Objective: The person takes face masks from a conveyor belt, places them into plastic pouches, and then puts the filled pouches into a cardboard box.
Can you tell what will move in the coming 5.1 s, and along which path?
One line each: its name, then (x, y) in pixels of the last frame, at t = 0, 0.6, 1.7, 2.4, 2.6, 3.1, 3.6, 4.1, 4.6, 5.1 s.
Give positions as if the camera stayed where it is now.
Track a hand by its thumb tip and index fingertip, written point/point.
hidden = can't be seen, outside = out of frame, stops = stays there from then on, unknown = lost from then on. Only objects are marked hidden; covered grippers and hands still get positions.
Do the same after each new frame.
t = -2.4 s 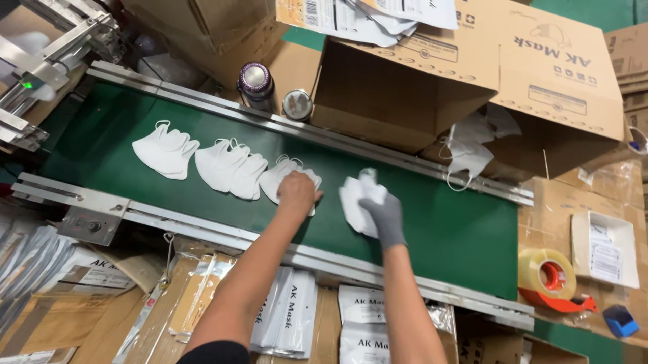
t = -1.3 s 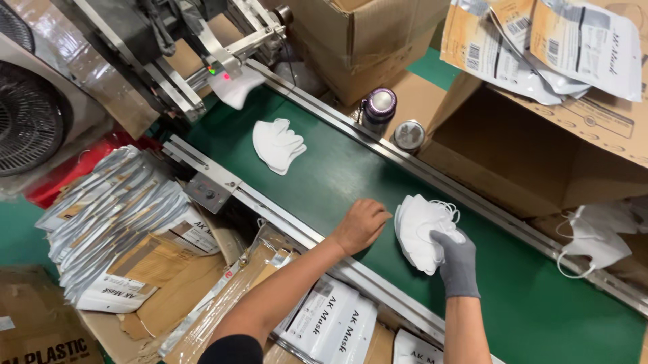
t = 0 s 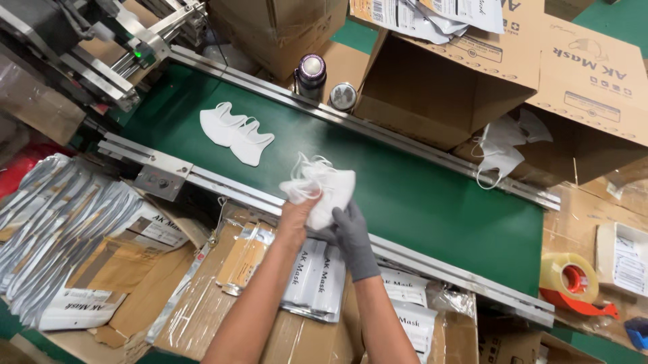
stack of white face masks: (324, 192) (343, 197) (315, 260) hidden hidden hidden hidden hidden hidden hidden
stack of white face masks: (235, 134) (235, 134) (235, 134) (235, 134) (235, 134) (235, 134) (235, 134) (235, 134) (235, 134) (336, 125)
white and orange AK Mask pouch: (278, 265) (278, 265) (275, 260) (339, 220) (353, 263) (348, 293) (310, 261) (395, 294) (379, 285) (379, 285)
left hand: (321, 195)/(315, 186) (339, 209)/(335, 192) (290, 257)/(291, 251) (339, 274)/(350, 273) (340, 294)/(336, 290) (346, 279)/(342, 274) (305, 233)/(302, 234) outside/(373, 351) (352, 241)/(352, 238) (332, 167)/(325, 152)
right hand: (335, 210)/(340, 198) (347, 203)/(354, 177) (326, 254)/(328, 245) (351, 262)/(352, 248) (360, 281)/(361, 265) (351, 293)/(355, 282) (346, 332)/(345, 322) (424, 311)/(429, 299) (392, 247)/(395, 246) (346, 151)/(347, 149)

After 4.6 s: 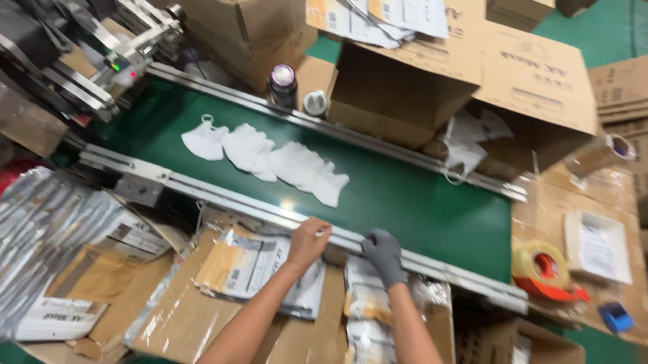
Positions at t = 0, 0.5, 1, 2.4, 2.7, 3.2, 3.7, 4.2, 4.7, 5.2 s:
stack of white face masks: (307, 172) (301, 127) (291, 122) (318, 154) (321, 197) (323, 208) (319, 210) (311, 192) (317, 138) (272, 142)
left hand: (327, 230)/(326, 228) (306, 165)/(298, 151) (308, 179)/(307, 177) (311, 178)/(299, 162) (314, 195)/(299, 176) (311, 195)/(298, 178) (310, 197)/(299, 182) (309, 192)/(302, 177) (272, 150)/(268, 144) (284, 176)/(275, 154)
right hand: (367, 236)/(370, 235) (319, 150)/(320, 149) (316, 156)/(318, 146) (347, 184)/(351, 174) (344, 212)/(351, 202) (343, 210)/(349, 199) (344, 211)/(352, 200) (343, 209)/(349, 199) (339, 162)/(340, 156) (297, 170)/(301, 141)

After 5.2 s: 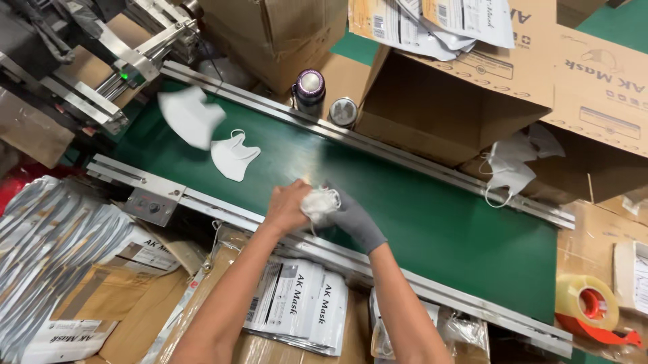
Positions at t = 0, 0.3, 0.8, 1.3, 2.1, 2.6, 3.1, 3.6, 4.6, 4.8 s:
stack of white face masks: (320, 204) (331, 200) (311, 201) (352, 209) (454, 249) (354, 282) (329, 314) (380, 312) hidden hidden
white and orange AK Mask pouch: (271, 295) (271, 295) (271, 295) (271, 295) (262, 303) (275, 296) (275, 296) (378, 253) (378, 309) (379, 299)
left hand: (318, 219)/(311, 193) (322, 214)/(305, 183) (315, 227)/(312, 188) (313, 177)/(298, 122) (287, 302)/(282, 305) (302, 293)/(302, 290) (298, 309)/(299, 306) outside/(360, 355) outside (356, 363)/(355, 351)
right hand: (333, 214)/(339, 179) (328, 223)/(339, 198) (314, 223)/(331, 185) (351, 225)/(356, 202) (438, 270)/(426, 246) (361, 287)/(364, 270) (339, 310)/(334, 304) (379, 330)/(382, 322) outside/(381, 362) outside

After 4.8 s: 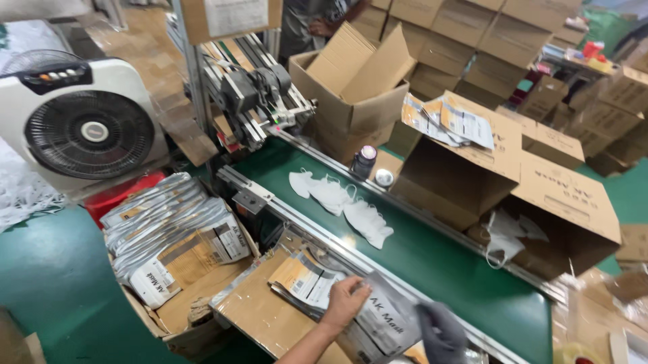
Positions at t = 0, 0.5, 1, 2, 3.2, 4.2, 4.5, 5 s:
stack of white face masks: (368, 222) (368, 222) (368, 222) (368, 222) (423, 164) (408, 177) (408, 167) (399, 167)
white and orange AK Mask pouch: (385, 318) (400, 326) (361, 311) outside stops
left hand: (376, 294)/(375, 291) (393, 314)/(387, 315) (368, 266)/(364, 273) (341, 296)/(342, 295) (393, 251)/(390, 248) (368, 255)/(363, 243) (320, 205)/(320, 195) (360, 230)/(352, 219)
right hand: (406, 314)/(406, 306) (394, 308)/(392, 303) (383, 345)/(381, 343) (431, 357)/(447, 350) (401, 242)/(399, 240) (398, 260)/(403, 257) (398, 258)/(404, 255) (385, 226)/(387, 217)

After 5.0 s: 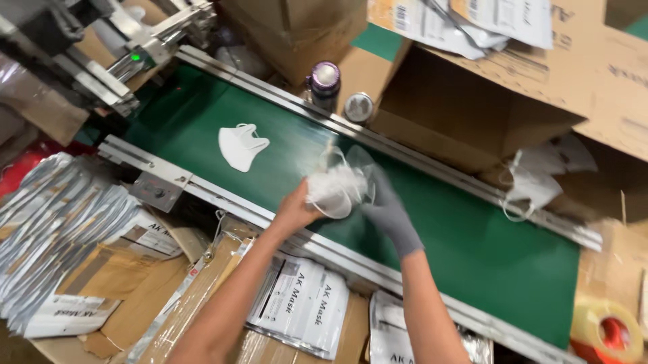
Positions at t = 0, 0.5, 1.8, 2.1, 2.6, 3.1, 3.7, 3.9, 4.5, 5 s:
stack of white face masks: (336, 188) (326, 226) (283, 355) outside outside hidden hidden hidden hidden hidden
white and orange AK Mask pouch: (271, 293) (271, 293) (258, 303) (250, 347) outside outside outside outside outside outside
left hand: (325, 199)/(315, 175) (324, 223)/(305, 194) (315, 293)/(312, 292) (299, 308)/(293, 295) outside outside outside outside (326, 323)/(321, 317) outside
right hand: (362, 191)/(368, 167) (334, 232)/(342, 208) (336, 279)/(330, 269) (342, 311)/(344, 295) outside/(367, 340) (376, 310)/(385, 294) outside outside outside outside/(444, 363)

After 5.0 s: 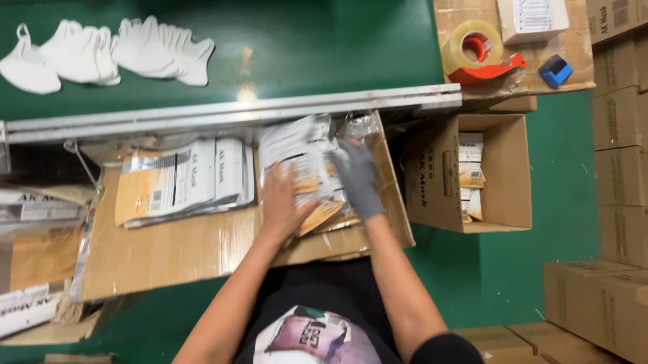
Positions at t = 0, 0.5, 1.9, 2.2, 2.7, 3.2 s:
white and orange AK Mask pouch: (302, 172) (311, 192) (479, 189) (489, 194) (455, 200) (447, 210)
small open cardboard box: (469, 174) (469, 174) (469, 174) (469, 174) (490, 206) (477, 219)
left hand: (318, 203)/(293, 163) (329, 221)/(313, 186) (468, 193)/(494, 194) (483, 188)/(508, 189) (452, 195)/(455, 198) (434, 213)/(441, 213)
right hand: (335, 157)/(343, 143) (308, 174)/(311, 165) (454, 212)/(470, 201) (489, 223)/(501, 209) (443, 219)/(443, 215) (447, 227)/(449, 224)

